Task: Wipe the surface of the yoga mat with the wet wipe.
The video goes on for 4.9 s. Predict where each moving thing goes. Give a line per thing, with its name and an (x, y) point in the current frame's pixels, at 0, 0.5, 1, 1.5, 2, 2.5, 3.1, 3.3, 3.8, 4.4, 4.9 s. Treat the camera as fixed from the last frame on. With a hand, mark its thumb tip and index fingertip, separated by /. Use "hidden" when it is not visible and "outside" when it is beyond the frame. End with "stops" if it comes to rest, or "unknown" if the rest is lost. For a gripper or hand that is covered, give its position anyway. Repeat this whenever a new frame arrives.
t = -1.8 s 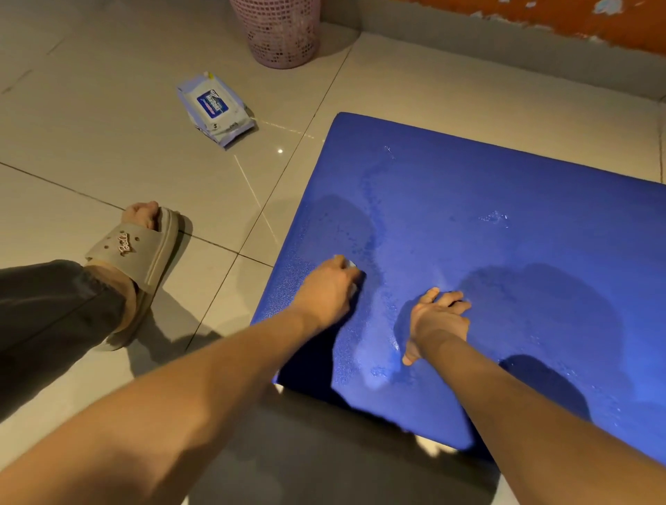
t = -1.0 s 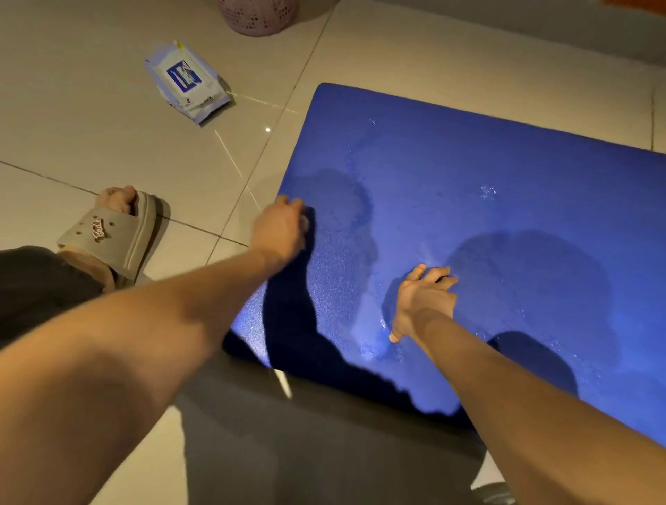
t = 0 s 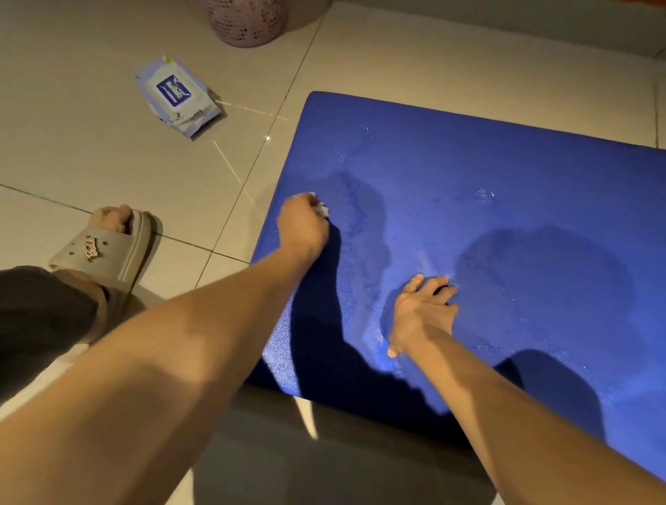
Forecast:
white wet wipe: (322, 208) (295, 200) (372, 209) (349, 200) (385, 216) (368, 201) (444, 224) (414, 216) (443, 238) (358, 238) (387, 251)
left hand: (310, 215)/(323, 216) (285, 196)/(286, 197) (359, 230)/(373, 224) (349, 210)/(352, 212) (334, 242)/(315, 214) (326, 291)/(296, 208) stops
right hand: (389, 353)/(426, 274) (393, 352)/(426, 275) (394, 351)/(426, 274) (390, 353)/(427, 272) (392, 338)/(430, 279) (363, 205)/(378, 211) (452, 237)/(454, 228) (426, 213)/(426, 227) (445, 240)/(456, 235) (371, 245)/(366, 238) (391, 260)/(392, 251)

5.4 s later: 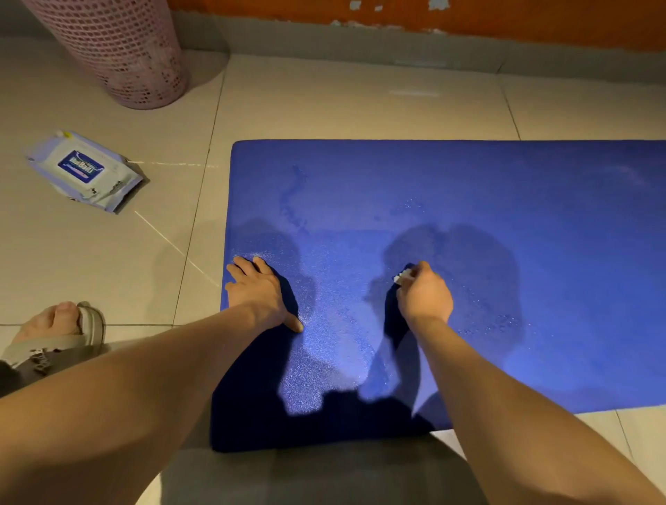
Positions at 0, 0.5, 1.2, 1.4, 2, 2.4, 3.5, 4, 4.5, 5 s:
white wet wipe: (403, 277) (322, 308) (314, 337) (385, 315) (329, 355) (397, 341) (320, 385) (416, 374) (336, 417) (350, 416)
left hand: (308, 330)/(252, 254) (299, 350)/(267, 285) (294, 401)/(270, 303) (294, 402)/(271, 303) (294, 401)/(271, 302) (294, 402)/(270, 301) (294, 400)/(271, 301) (294, 402)/(271, 300) (295, 402)/(270, 314) (287, 414)/(257, 368)
right hand: (405, 284)/(410, 274) (337, 311)/(332, 304) (331, 342)/(323, 326) (394, 322)/(390, 314) (337, 349)/(337, 346) (401, 339)/(402, 350) (329, 387)/(331, 369) (419, 373)/(426, 365) (349, 415)/(341, 392) (357, 414)/(354, 404)

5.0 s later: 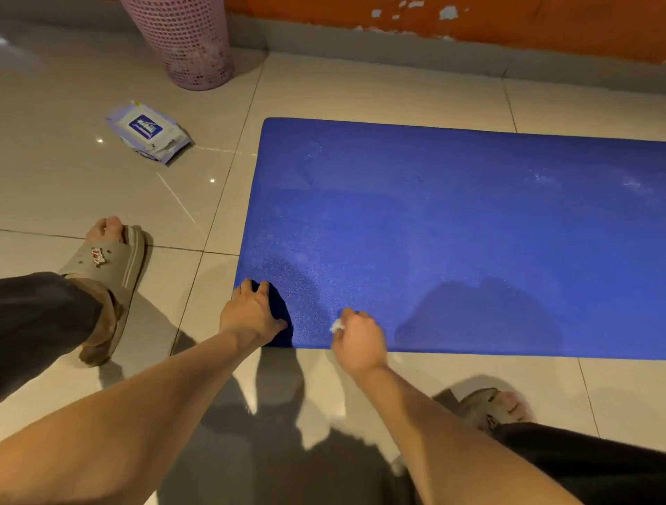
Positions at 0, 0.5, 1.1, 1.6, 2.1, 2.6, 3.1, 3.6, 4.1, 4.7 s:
white wet wipe: (338, 327) (380, 339) (404, 344) (389, 339) (453, 343) (412, 343) (463, 337) (501, 327) (426, 327) (413, 315)
left hand: (287, 322)/(267, 285) (285, 342)/(270, 305) (306, 338)/(305, 317) (363, 351)/(352, 326) (370, 367)/(337, 334) (372, 325)/(351, 324) (409, 346)/(352, 293) stops
right hand: (344, 327)/(343, 322) (390, 340)/(384, 333) (414, 341)/(409, 335) (392, 340)/(394, 339) (461, 336)/(462, 338) (426, 343)/(419, 337) (471, 341)/(462, 336) (512, 327)/(504, 322) (437, 329)/(428, 324) (422, 321)/(412, 319)

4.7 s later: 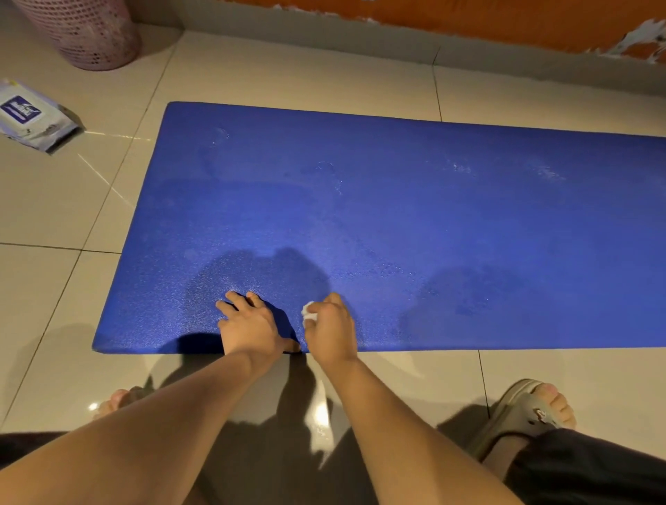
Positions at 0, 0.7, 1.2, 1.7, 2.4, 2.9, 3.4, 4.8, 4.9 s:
white wet wipe: (309, 313) (305, 295) (399, 288) (380, 276) (359, 263) (312, 254) (374, 242) (351, 229) (352, 232)
left hand: (305, 344)/(246, 291) (299, 340)/(245, 290) (303, 346)/(245, 291) (296, 291)/(259, 274) (274, 259)/(256, 237) stops
right hand: (317, 319)/(309, 318) (305, 308)/(302, 303) (366, 310)/(388, 292) (357, 303)/(372, 277) (341, 291)/(354, 266) (291, 284)/(305, 256) (335, 258)/(369, 245) (361, 244)/(352, 225) (364, 239)/(356, 227)

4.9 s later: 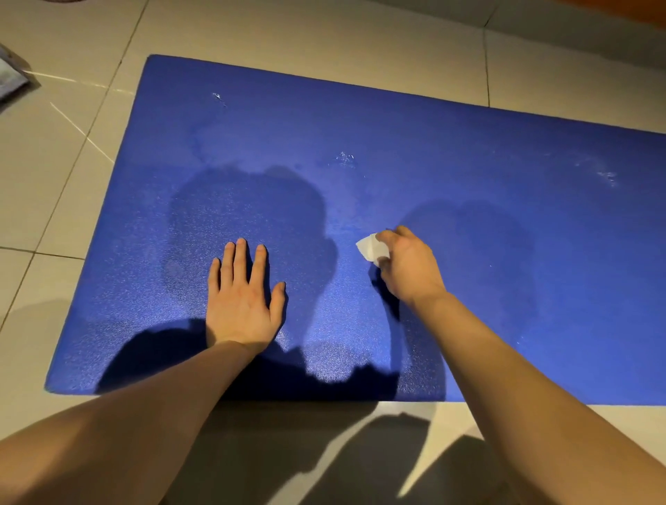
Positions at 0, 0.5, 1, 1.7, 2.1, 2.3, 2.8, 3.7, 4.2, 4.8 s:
white wet wipe: (374, 248) (328, 205) (425, 215) (408, 206) (315, 192) (313, 193) (398, 195) (469, 205) (493, 214) (456, 229)
left hand: (279, 281)/(256, 248) (278, 282)/(256, 248) (278, 283)/(256, 248) (278, 283)/(257, 249) (278, 281)/(257, 248) (278, 281)/(257, 248) (278, 282)/(257, 248) (381, 255)/(344, 219) (381, 253)/(345, 219) (375, 253)/(344, 218)
right hand: (389, 260)/(379, 242) (336, 220)/(332, 226) (430, 229)/(427, 230) (414, 232)/(421, 219) (303, 211)/(318, 189) (305, 220)/(313, 181) (371, 214)/(407, 196) (440, 221)/(473, 200) (462, 237)/(488, 217) (438, 259)/(453, 229)

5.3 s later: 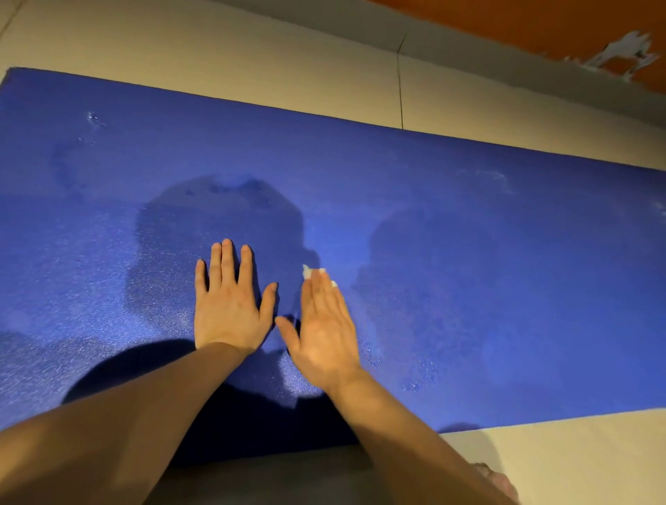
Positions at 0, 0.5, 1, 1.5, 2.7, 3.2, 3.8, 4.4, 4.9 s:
white wet wipe: (315, 276) (398, 280) (387, 295) (324, 300) (318, 325) (362, 325) (415, 342) (401, 367) (309, 401)
left hand: (271, 282)/(240, 248) (271, 282)/(242, 248) (270, 281)/(241, 248) (271, 283)/(240, 249) (264, 426)/(249, 317) stops
right hand: (283, 315)/(310, 274) (352, 301)/(392, 283) (366, 330)/(387, 295) (291, 338)/(321, 303) (338, 346)/(335, 322) (367, 337)/(363, 336) (420, 354)/(424, 344) (415, 381)/(414, 360) (328, 405)/(330, 391)

